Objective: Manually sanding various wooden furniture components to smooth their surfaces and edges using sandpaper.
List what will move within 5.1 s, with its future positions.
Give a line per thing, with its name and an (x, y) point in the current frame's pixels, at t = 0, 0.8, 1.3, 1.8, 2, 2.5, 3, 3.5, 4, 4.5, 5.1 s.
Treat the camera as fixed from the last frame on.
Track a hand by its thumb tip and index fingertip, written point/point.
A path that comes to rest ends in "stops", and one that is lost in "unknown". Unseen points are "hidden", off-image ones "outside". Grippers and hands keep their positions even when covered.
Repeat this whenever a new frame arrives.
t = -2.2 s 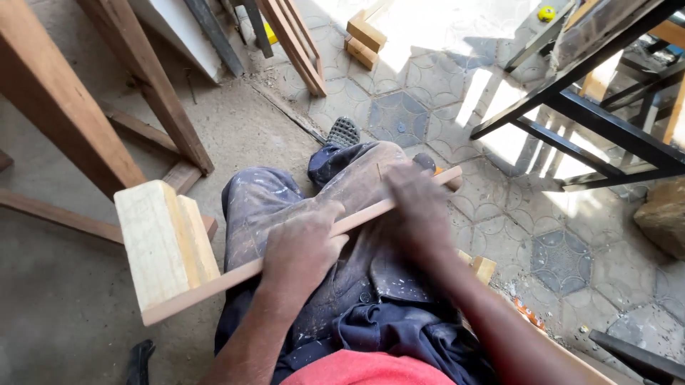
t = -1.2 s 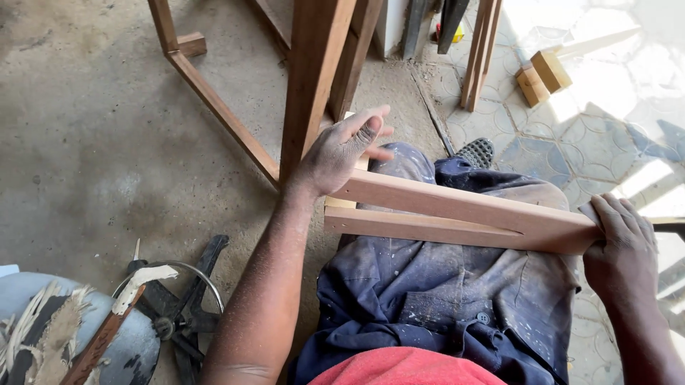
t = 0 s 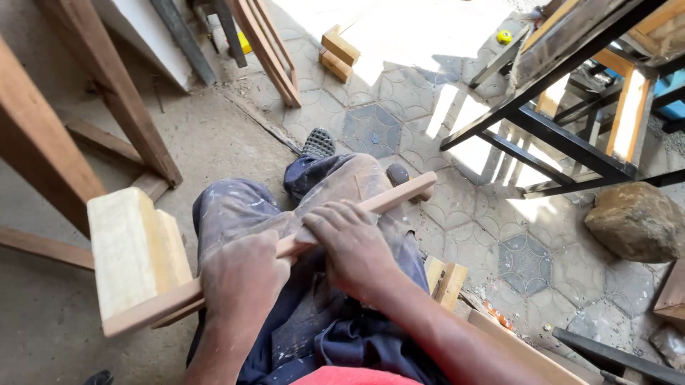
forked wooden piece with two pale blocks: (241, 265) (239, 269) (239, 267) (246, 266) (242, 266) (247, 266) (248, 263) (244, 264) (243, 258) (257, 258) (298, 272)
piece of sandpaper: hidden hidden (420, 170) (407, 174) (402, 176) hidden hidden hidden hidden (443, 172) (428, 166)
left hand: (284, 256)/(265, 256) (301, 251)/(280, 251) (315, 238)/(309, 238) (324, 233)/(320, 231) (322, 236)/(319, 234) (325, 236)/(317, 233) (322, 234)/(314, 234) (325, 232)/(314, 233) (337, 228)/(313, 228) (377, 212)/(366, 211) (389, 223)/(386, 222)
right hand: (344, 235)/(324, 209) (367, 227)/(352, 192) (420, 201)/(421, 156) (376, 210)/(379, 170) (401, 204)/(397, 160) (365, 221)/(364, 174) (412, 206)/(403, 165) (377, 207)/(373, 180) (427, 191)/(423, 157) (438, 188)/(432, 163) (418, 170)/(414, 178)

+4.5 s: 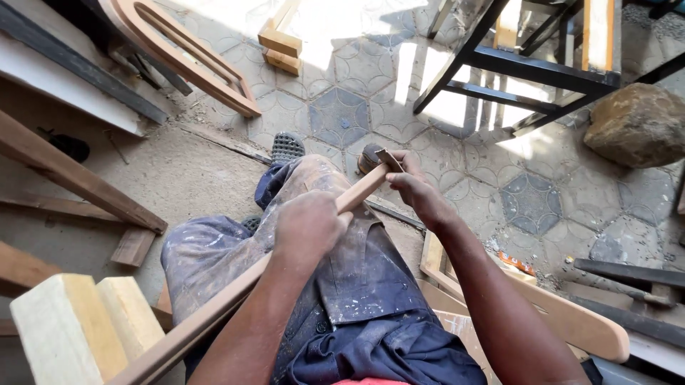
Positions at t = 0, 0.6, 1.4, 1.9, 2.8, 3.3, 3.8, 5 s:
forked wooden piece with two pale blocks: (225, 299) (270, 301) (276, 294) (267, 299) (266, 308) (267, 303) (264, 295) (265, 287)
piece of sandpaper: (391, 161) (381, 155) (394, 159) (408, 176) hidden hidden hidden hidden
left hand: (337, 219)/(327, 220) (353, 226)/(351, 225) (357, 225)/(352, 217) (356, 226)/(353, 214) (361, 231)/(361, 231) (354, 232)/(361, 236) (350, 224)/(355, 226) (347, 225)/(351, 229)
right hand: (387, 181)/(380, 153) (368, 163)/(373, 170) (384, 175)/(379, 166) (391, 175)/(376, 162) (367, 199)/(385, 198) (369, 177)/(371, 180) (354, 166)/(367, 170) (349, 181)/(361, 177)

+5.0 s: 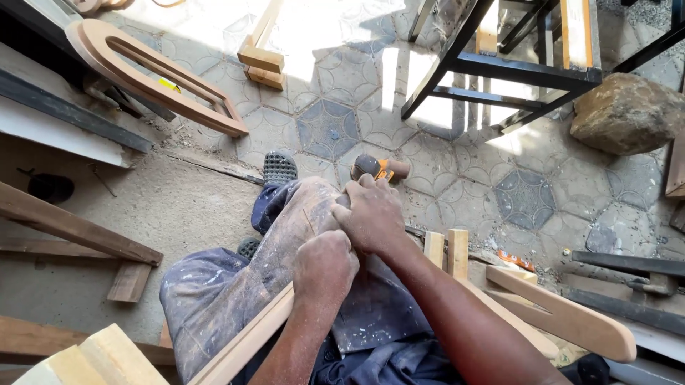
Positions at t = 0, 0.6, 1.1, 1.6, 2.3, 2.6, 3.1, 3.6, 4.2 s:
forked wooden piece with two pale blocks: (260, 326) (260, 329) (274, 317) (280, 315) (281, 320) (278, 325) (275, 330) (265, 321) (273, 316)
left hand: (338, 251)/(343, 254) (342, 251)/(345, 252) (347, 249)/(345, 251) (349, 246)/(349, 251) (352, 251)/(351, 252) (356, 250)/(352, 252) (358, 249)/(354, 254) (352, 245)/(348, 250) (353, 246)/(350, 250)
right hand: (336, 205)/(349, 197) (324, 203)/(346, 204) (358, 180)/(356, 179) (371, 168)/(368, 178) (377, 179)/(367, 188) (349, 194)/(359, 195) (341, 192)/(346, 196) (333, 192)/(347, 199) (363, 176)/(368, 184)

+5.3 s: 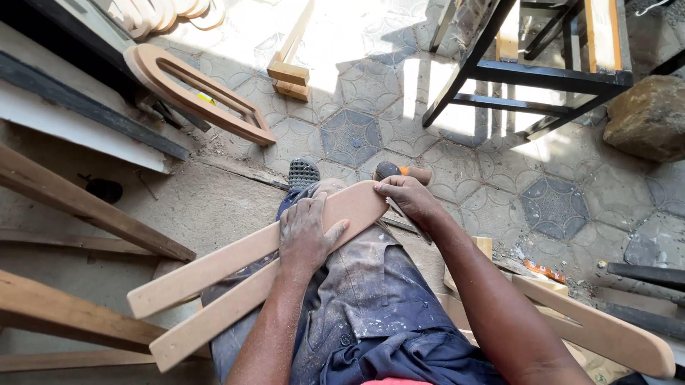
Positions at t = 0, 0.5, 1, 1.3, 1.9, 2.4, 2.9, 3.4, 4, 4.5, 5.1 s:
forked wooden piece with two pale blocks: (262, 265) (260, 227) (269, 218) (233, 222) (228, 308) (250, 301) (232, 301) (234, 288) (258, 287) (254, 289) (255, 294)
piece of sandpaper: (415, 222) (391, 215) (385, 217) (407, 213) (409, 206) (389, 208) (386, 207) (383, 206) (394, 198) hidden hidden
left hand: (347, 224)/(325, 199) (257, 243)/(260, 228) (282, 213)/(289, 206) (287, 208)/(294, 209) (294, 265)/(291, 263) (315, 259)/(314, 235) (313, 248)/(312, 249) (315, 250)/(312, 252) (321, 257)/(326, 244) (320, 249)/(324, 250) (322, 259)/(324, 248)
right hand: (377, 185)/(376, 190) (359, 185)/(357, 189) (359, 185)/(356, 187) (380, 179)/(372, 181) (421, 156)/(394, 178) (360, 170)/(365, 180) (358, 165)/(367, 179) (367, 182)/(348, 183) (368, 183)/(357, 180) (359, 196)/(357, 200) (378, 181)/(381, 187)

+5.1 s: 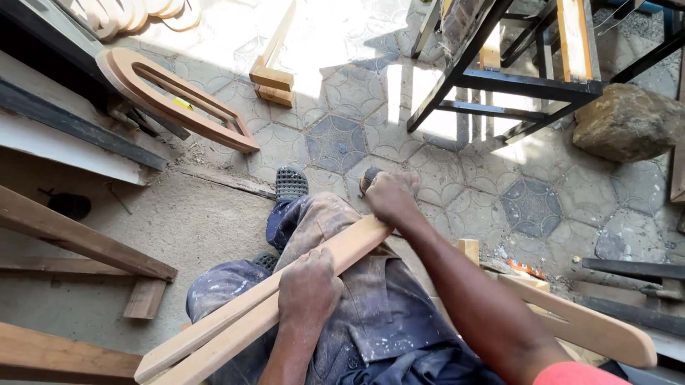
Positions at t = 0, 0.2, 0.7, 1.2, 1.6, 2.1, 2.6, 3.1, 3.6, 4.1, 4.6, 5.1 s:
forked wooden piece with two pale blocks: (252, 315) (242, 325) (239, 315) (241, 309) (232, 302) (227, 298) (229, 295) (250, 304) (258, 306) (261, 307) (245, 311) (255, 312)
piece of sandpaper: hidden hidden hidden hidden (381, 219) (387, 218) (393, 218) (402, 228) (398, 220) (402, 242) hidden hidden
left hand: (322, 276)/(323, 264) (320, 279)/(319, 277) (317, 276)/(312, 276) (313, 271)/(312, 271) (316, 256)/(314, 263) (310, 253)/(310, 258) (310, 252)/(307, 260) (319, 270)/(323, 254) (319, 274)/(320, 251) (319, 282)/(320, 252) stops
right hand: (377, 195)/(379, 201) (340, 225)/(341, 220) (355, 209)/(353, 202) (350, 209)/(344, 203) (373, 194)/(369, 181) (330, 202)/(324, 193) (368, 196)/(364, 183) (378, 207)/(370, 200) (366, 204)/(354, 194) (375, 218)/(353, 189) (372, 223)/(363, 183) (351, 222)/(342, 198)

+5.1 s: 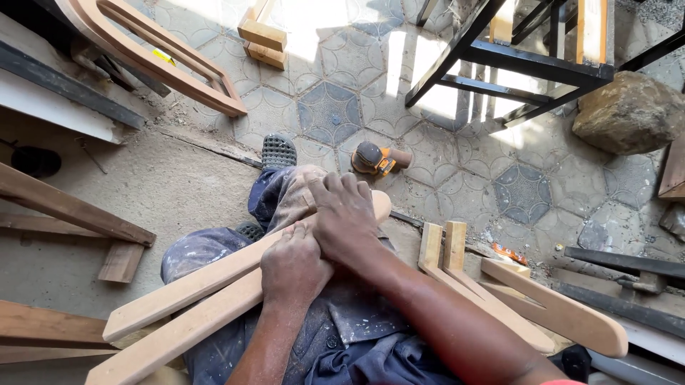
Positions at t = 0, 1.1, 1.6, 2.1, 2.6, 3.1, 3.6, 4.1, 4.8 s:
forked wooden piece with two pale blocks: (236, 287) (231, 286) (242, 301) (207, 337) (218, 328) (224, 329) (232, 331) (241, 327) (245, 324)
piece of sandpaper: hidden (370, 204) (424, 197) (400, 192) (413, 191) (403, 192) (392, 216) hidden hidden
left hand: (309, 259)/(308, 227) (313, 242)/(308, 239) (343, 251)/(304, 225) (342, 249)/(303, 243) (348, 247)/(309, 246) (348, 248)/(314, 249) (347, 252)/(317, 253) (343, 252)/(319, 255) (346, 249)/(327, 251)
right hand: (339, 198)/(331, 172) (372, 165)/(367, 139) (425, 172)/(442, 141) (419, 168)/(447, 130) (415, 176)/(451, 123) (393, 172)/(387, 146) (386, 164)/(370, 169) (364, 181)/(351, 182) (335, 196)/(335, 183)

